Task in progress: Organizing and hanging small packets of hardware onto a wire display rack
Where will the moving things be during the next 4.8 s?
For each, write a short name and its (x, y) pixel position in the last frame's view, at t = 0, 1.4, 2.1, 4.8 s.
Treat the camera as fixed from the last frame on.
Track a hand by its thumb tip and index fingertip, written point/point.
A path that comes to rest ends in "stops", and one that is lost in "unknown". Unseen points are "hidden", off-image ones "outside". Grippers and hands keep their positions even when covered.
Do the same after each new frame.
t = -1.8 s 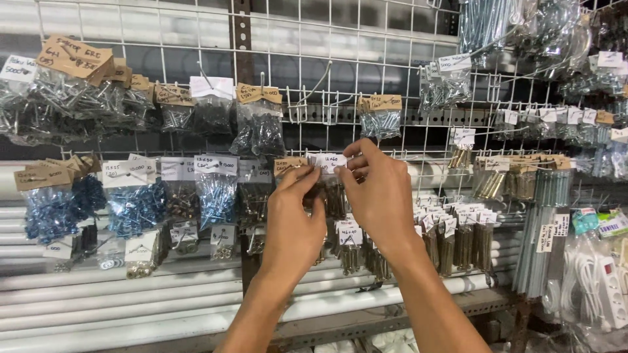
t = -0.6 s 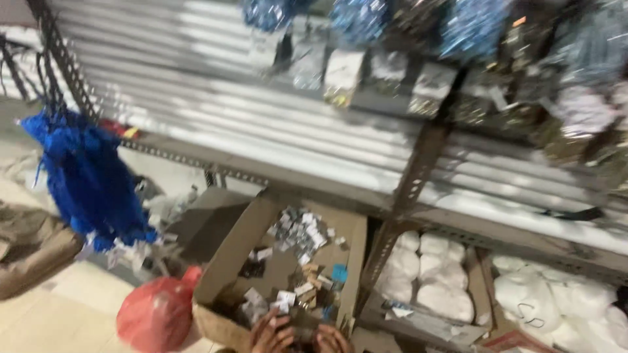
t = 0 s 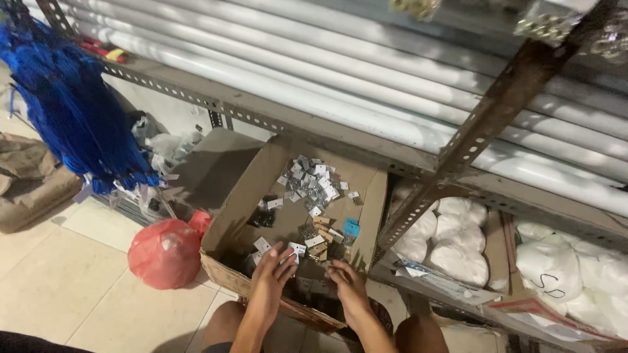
12x40 screw packet with white label: hidden (304, 248) (356, 291) (495, 212)
12x40 screw packet with white label: hidden (314, 243) (380, 290) (555, 235)
left hand: (273, 251)/(280, 242) (301, 241)/(298, 236) (350, 262)/(342, 259) (494, 191)/(490, 205)
right hand: (329, 269)/(329, 262) (319, 240)/(318, 241) (397, 275)/(394, 263) (554, 236)/(542, 215)

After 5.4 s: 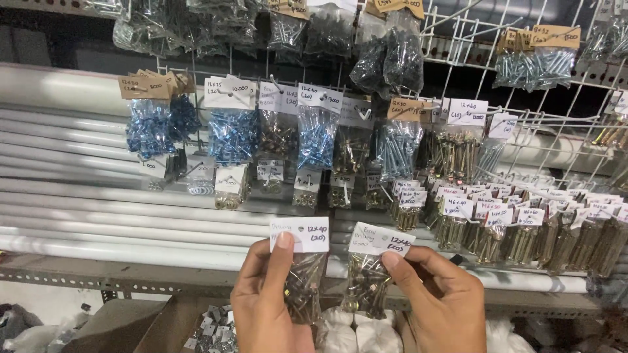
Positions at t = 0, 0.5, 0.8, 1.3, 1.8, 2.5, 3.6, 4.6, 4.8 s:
12x40 screw packet with white label: (300, 269) (309, 269) (307, 270) (299, 275) (297, 272) (313, 276) (323, 240) (313, 218) (318, 202)
12x40 screw packet with white label: (373, 270) (374, 269) (372, 272) (369, 276) (372, 278) (374, 277) (366, 262) (367, 240) (368, 222)
left hand: (282, 237)/(286, 245) (291, 238)/(295, 237) (283, 240)/(305, 243) (255, 244)/(302, 264) (261, 245)/(301, 261) (303, 267)/(283, 251) (323, 237)/(348, 233) (344, 207)/(345, 211) (349, 184)/(352, 185)
right hand: (391, 254)/(397, 261) (393, 257)/(395, 263) (388, 259)/(392, 263) (387, 259)/(390, 269) (389, 262)/(394, 270) (390, 260)/(391, 261) (383, 246)/(386, 255) (382, 203)/(370, 208) (387, 188)/(383, 188)

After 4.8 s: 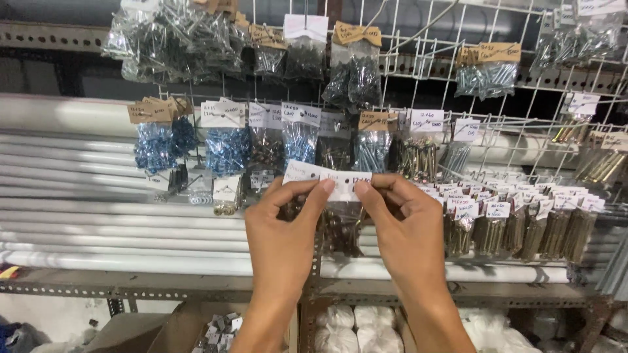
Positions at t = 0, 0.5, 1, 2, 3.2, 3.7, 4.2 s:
12x40 screw packet with white label: (302, 201) (325, 164) (322, 165) (299, 181) (318, 177) (335, 163) (340, 163)
12x40 screw packet with white label: (344, 216) (342, 165) (339, 166) (332, 162) (328, 129) hidden hidden
left hand: (327, 184)/(330, 186) (325, 133)/(321, 134) (318, 132)/(314, 136) (299, 163)/(301, 157) (314, 154)/(317, 154) (325, 128)/(313, 125) (327, 127)/(329, 123)
right hand: (360, 186)/(358, 187) (348, 131)/(355, 128) (347, 131)/(349, 130) (342, 159)/(338, 141) (355, 157)/(339, 151) (356, 134)/(360, 118) (362, 136)/(359, 122)

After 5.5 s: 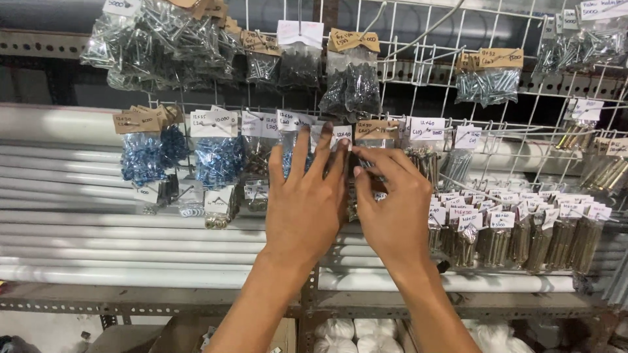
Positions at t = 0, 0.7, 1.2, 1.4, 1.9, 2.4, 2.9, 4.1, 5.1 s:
left hand: (343, 179)/(343, 147) (296, 186)/(300, 164) (289, 196)/(295, 164) (288, 203)/(292, 177) (226, 343)/(231, 325) outside outside outside outside
right hand: (362, 171)/(352, 149) (334, 192)/(332, 169) (333, 195)/(335, 163) (334, 205)/(333, 174) (297, 338)/(296, 317) outside outside outside outside

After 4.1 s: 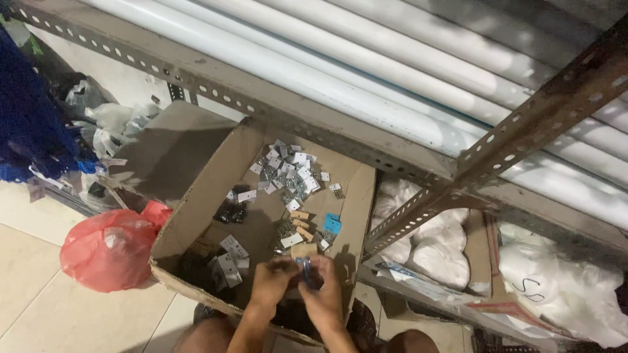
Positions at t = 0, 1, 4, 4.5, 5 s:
blue screw packet with brown label: (305, 263) (270, 231) (447, 265) outside outside
12x70 long screw packet with white label: hidden hidden (520, 264) outside outside
left hand: (299, 266)/(300, 265) (267, 232)/(268, 231) (410, 273)/(399, 224) outside/(608, 219) (584, 280)/(532, 187)
right hand: (302, 286)/(308, 260) (343, 216)/(302, 213) (506, 291)/(505, 254) outside outside

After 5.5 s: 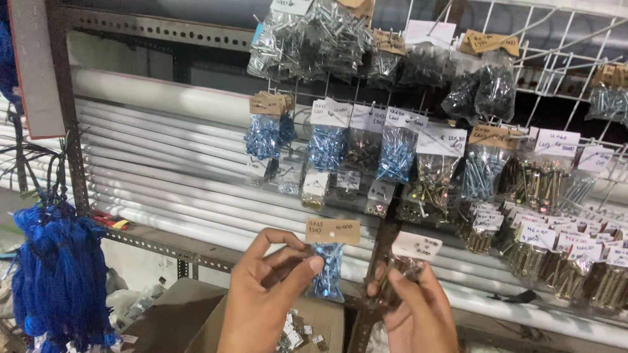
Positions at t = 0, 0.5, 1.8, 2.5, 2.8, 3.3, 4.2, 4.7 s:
blue screw packet with brown label: (328, 258) (322, 193) (332, 145) (336, 143) stops
12x70 long screw packet with white label: (404, 270) (382, 194) (382, 151) (379, 157) (377, 159) (379, 177) (388, 208) (382, 212)
left hand: (320, 261)/(303, 254) (314, 198)/(304, 185) (322, 145)/(317, 130) (340, 163)/(343, 141) (344, 159)/(346, 139) (365, 194)/(363, 179) (371, 220)/(368, 214) (364, 223)/(362, 216)
right hand: (400, 276)/(392, 267) (360, 179)/(362, 176) (358, 135)/(357, 147) (356, 150)/(355, 157) (364, 151)/(356, 152) (373, 182)/(369, 174) (405, 225)/(404, 212) (397, 226)/(394, 218)

